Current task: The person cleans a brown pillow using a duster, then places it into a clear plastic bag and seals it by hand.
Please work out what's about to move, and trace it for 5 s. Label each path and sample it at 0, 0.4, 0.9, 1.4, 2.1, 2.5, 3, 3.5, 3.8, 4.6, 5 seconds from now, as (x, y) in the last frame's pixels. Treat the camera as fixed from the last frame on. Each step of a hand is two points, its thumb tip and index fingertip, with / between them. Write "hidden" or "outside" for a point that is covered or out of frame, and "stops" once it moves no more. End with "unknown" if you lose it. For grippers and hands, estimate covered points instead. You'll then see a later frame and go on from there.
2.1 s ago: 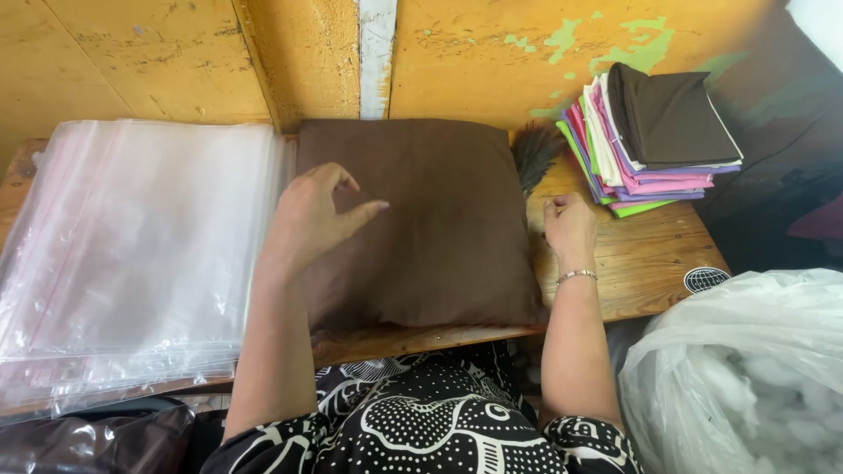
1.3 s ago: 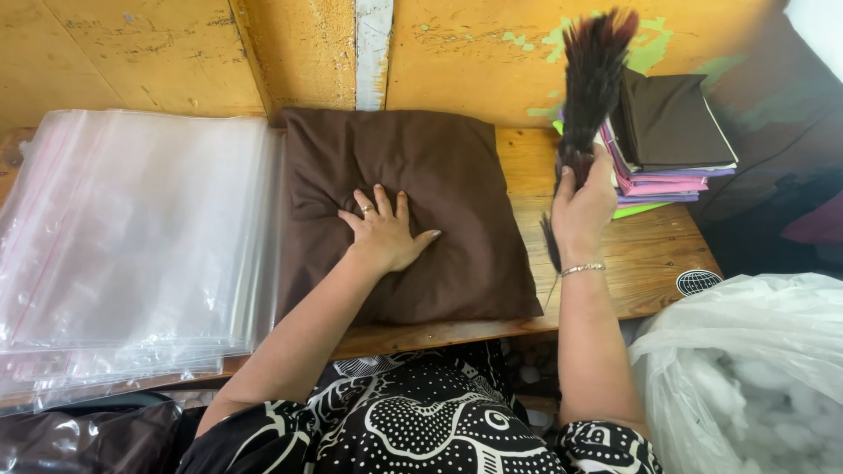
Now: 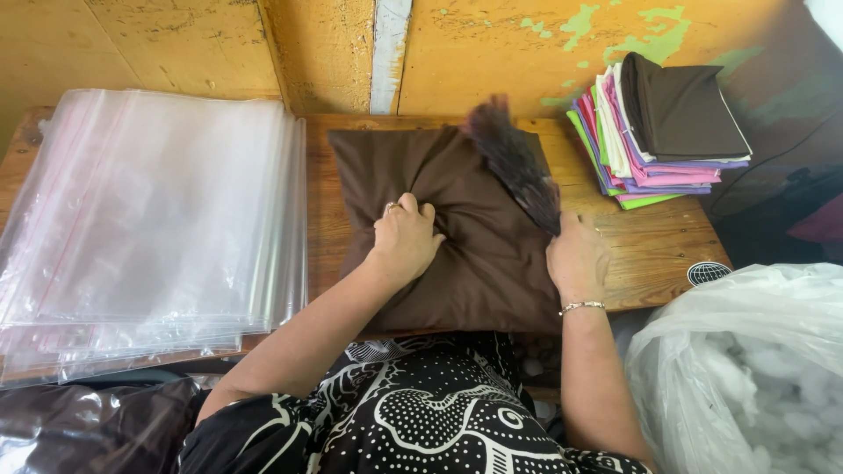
brown pillow: (450, 230) (482, 230) (502, 240) (463, 204) (453, 226) (465, 243) (467, 238) (465, 233) (451, 241) (441, 227) (463, 226)
dark feather duster: (527, 184) (464, 111) (502, 195) (427, 219) (453, 171) (421, 176) (548, 173) (516, 180) (455, 181) (526, 171) (424, 216)
left hand: (440, 241)/(418, 220) (480, 260)/(473, 267) (439, 229)/(425, 203) (414, 248)/(394, 251) (448, 270)/(413, 228) (413, 195)/(400, 184) (419, 197)/(396, 167) (412, 218)/(396, 228) (419, 217)/(404, 212) (435, 218)/(395, 196) (410, 226)/(390, 214)
right hand: (558, 239)/(564, 228) (511, 173)/(519, 148) (545, 254)/(541, 235) (492, 255)/(481, 241) (513, 210)/(504, 194) (476, 226)/(468, 204) (565, 223)/(569, 203) (548, 228)/(555, 218) (507, 249)/(510, 226) (552, 226)/(561, 208) (480, 257)/(472, 232)

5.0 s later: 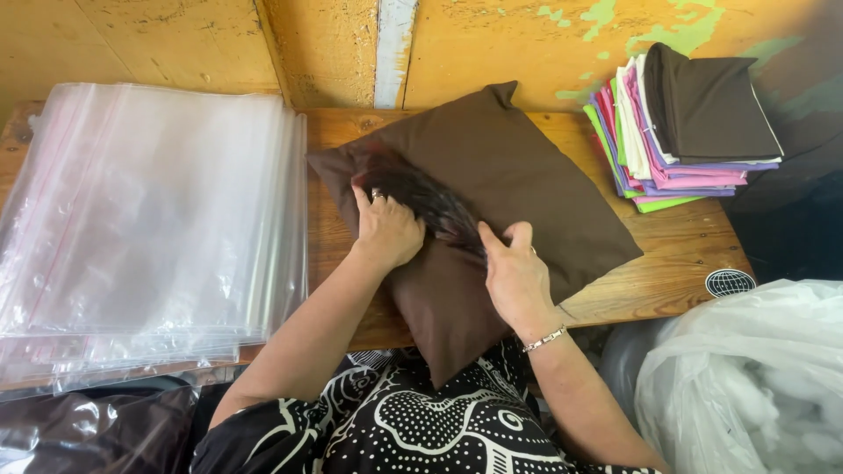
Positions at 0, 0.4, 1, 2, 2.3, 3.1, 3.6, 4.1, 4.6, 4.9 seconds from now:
brown pillow: (474, 221) (477, 229) (461, 235) (453, 220) (448, 225) (468, 226) (455, 226) (471, 256) (469, 244) (472, 242)
dark feather duster: (435, 211) (571, 181) (566, 186) (563, 186) (539, 191) (412, 214) (557, 185) (483, 203) (579, 233) (534, 143)
left hand: (420, 221)/(399, 208) (458, 250)/(410, 214) (452, 247)/(415, 202) (446, 222)/(404, 179) (450, 227)/(415, 178) (454, 233)/(442, 186) (457, 231)/(437, 188) (440, 232)/(432, 187) (427, 223)/(409, 207) (437, 224)/(403, 224)
right hand: (492, 254)/(483, 228) (590, 237)/(595, 217) (583, 256)/(592, 232) (582, 234)/(581, 207) (557, 257)/(561, 229) (458, 278)/(453, 250) (561, 239)/(569, 223) (514, 269)/(516, 238) (576, 270)/(596, 260) (554, 196)/(564, 183)

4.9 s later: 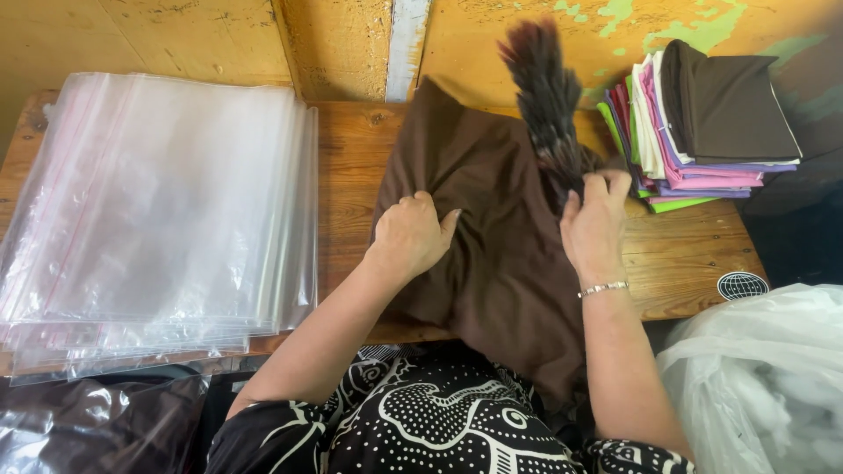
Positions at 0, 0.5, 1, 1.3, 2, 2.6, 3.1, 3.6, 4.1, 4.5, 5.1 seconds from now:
brown pillow: (490, 237) (488, 231) (490, 230) (467, 222) (497, 234) (496, 227) (472, 226) (452, 241) (438, 223) stops
dark feather duster: (556, 138) (459, 195) (442, 207) (580, 213) (497, 174) (477, 203) (605, 215) (569, 230) stops
left hand: (456, 218)/(421, 218) (442, 227)/(426, 188) (442, 233)/(419, 196) (441, 219)/(414, 179) (466, 235)/(459, 197) (448, 231)/(443, 193) (448, 246)/(445, 203) (452, 284)/(446, 256) (450, 208)/(438, 168) (448, 189)/(434, 156) (218, 170)/(180, 142)
right hand: (574, 193)/(585, 180) (501, 270)/(496, 236) (487, 280)/(483, 246) (592, 264)/(598, 246) (537, 220)/(530, 197) (528, 266)/(524, 234) (597, 239)/(609, 225) (515, 271)/(528, 251) (492, 189)/(511, 164) stops

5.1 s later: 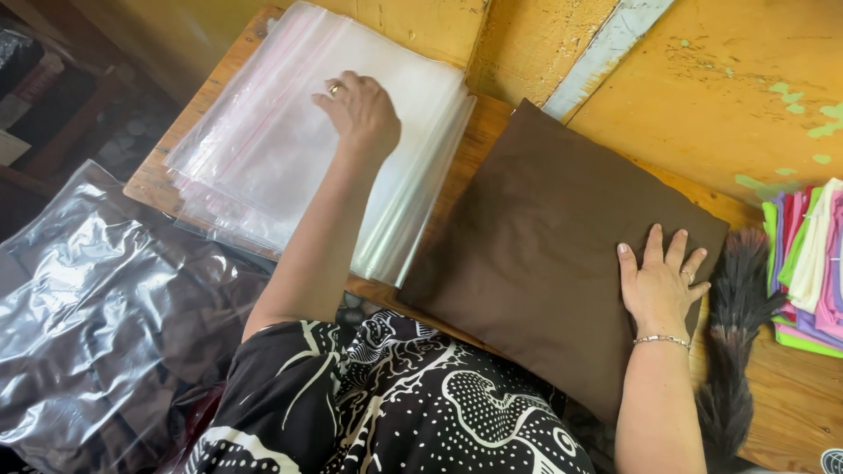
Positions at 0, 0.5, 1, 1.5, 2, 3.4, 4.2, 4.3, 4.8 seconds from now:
clear plastic bag: (327, 142) (328, 140) (328, 136) (381, 132) (465, 197) (626, 264) (521, 210) (501, 201) (388, 190)
left hand: (376, 120)/(357, 84) (355, 130)/(353, 109) (332, 119)/(333, 93) (454, 134)/(467, 98) (531, 289)/(555, 240) (437, 182)/(464, 137) (422, 98)/(439, 90) (427, 119)/(452, 84) (558, 286)/(547, 191)
right hand: (625, 246)/(658, 229) (625, 250)/(658, 236) (634, 246)/(676, 220) (560, 209)/(574, 175) (535, 183)/(530, 185) (760, 316)/(753, 301) (617, 244)/(610, 227) (590, 230)/(581, 217) (533, 216)/(541, 199)

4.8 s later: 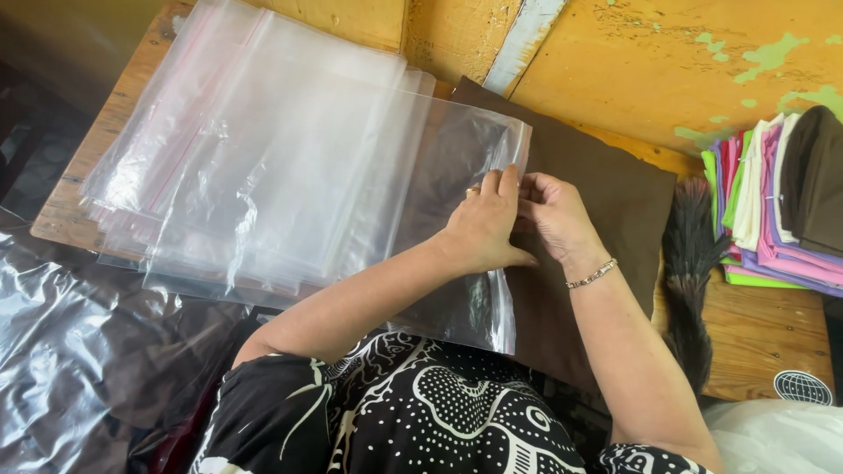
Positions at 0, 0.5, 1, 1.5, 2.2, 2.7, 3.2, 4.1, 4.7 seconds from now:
brown pillow: (533, 240) (533, 240) (533, 240) (547, 241) (557, 250) (628, 227) (605, 254) (628, 281) (591, 232)
clear plastic bag: (345, 198) (358, 179) (355, 163) (351, 170) (334, 157) (351, 169) (342, 163) (366, 151) (382, 144)
left hand: (533, 268)/(509, 174) (541, 208)/(511, 203) (438, 157)/(450, 117) (501, 272)/(488, 229) (492, 249)/(486, 198) (508, 201)/(482, 171) (503, 225)/(494, 197) (479, 216)/(541, 148) (476, 231)/(489, 196)
right hand: (499, 201)/(504, 182) (514, 212)/(524, 192) (548, 213)/(550, 203) (551, 198)/(587, 133) (492, 346)/(526, 249) (687, 260)/(697, 202) (701, 272)/(654, 216) (662, 270)/(594, 237) (615, 245)/(614, 196)

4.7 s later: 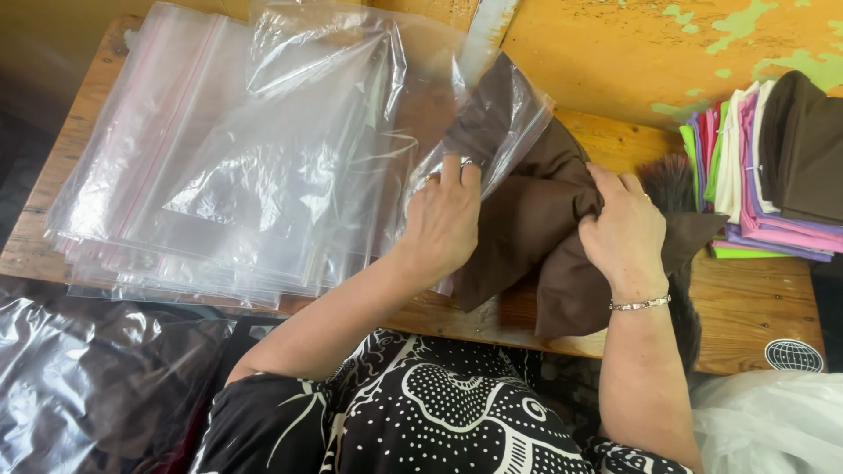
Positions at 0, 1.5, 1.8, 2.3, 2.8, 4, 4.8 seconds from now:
brown pillow: (553, 211) (529, 199) (530, 201) (533, 228) (528, 221) (547, 215) (504, 194)
clear plastic bag: (349, 138) (347, 124) (375, 125) (330, 162) (381, 155) (436, 139) (455, 172)
left hand: (453, 219)/(463, 182) (544, 173)/(519, 105) (594, 189)/(578, 136) (515, 121)/(516, 124) (566, 182)/(573, 174) (577, 192)/(574, 148) (673, 246)/(676, 191)
right hand: (595, 220)/(590, 171) (553, 230)/(543, 186) (546, 227)/(557, 206) (566, 252)/(530, 228) (557, 244)/(584, 179) (547, 263)/(599, 174) (533, 224)/(565, 201)

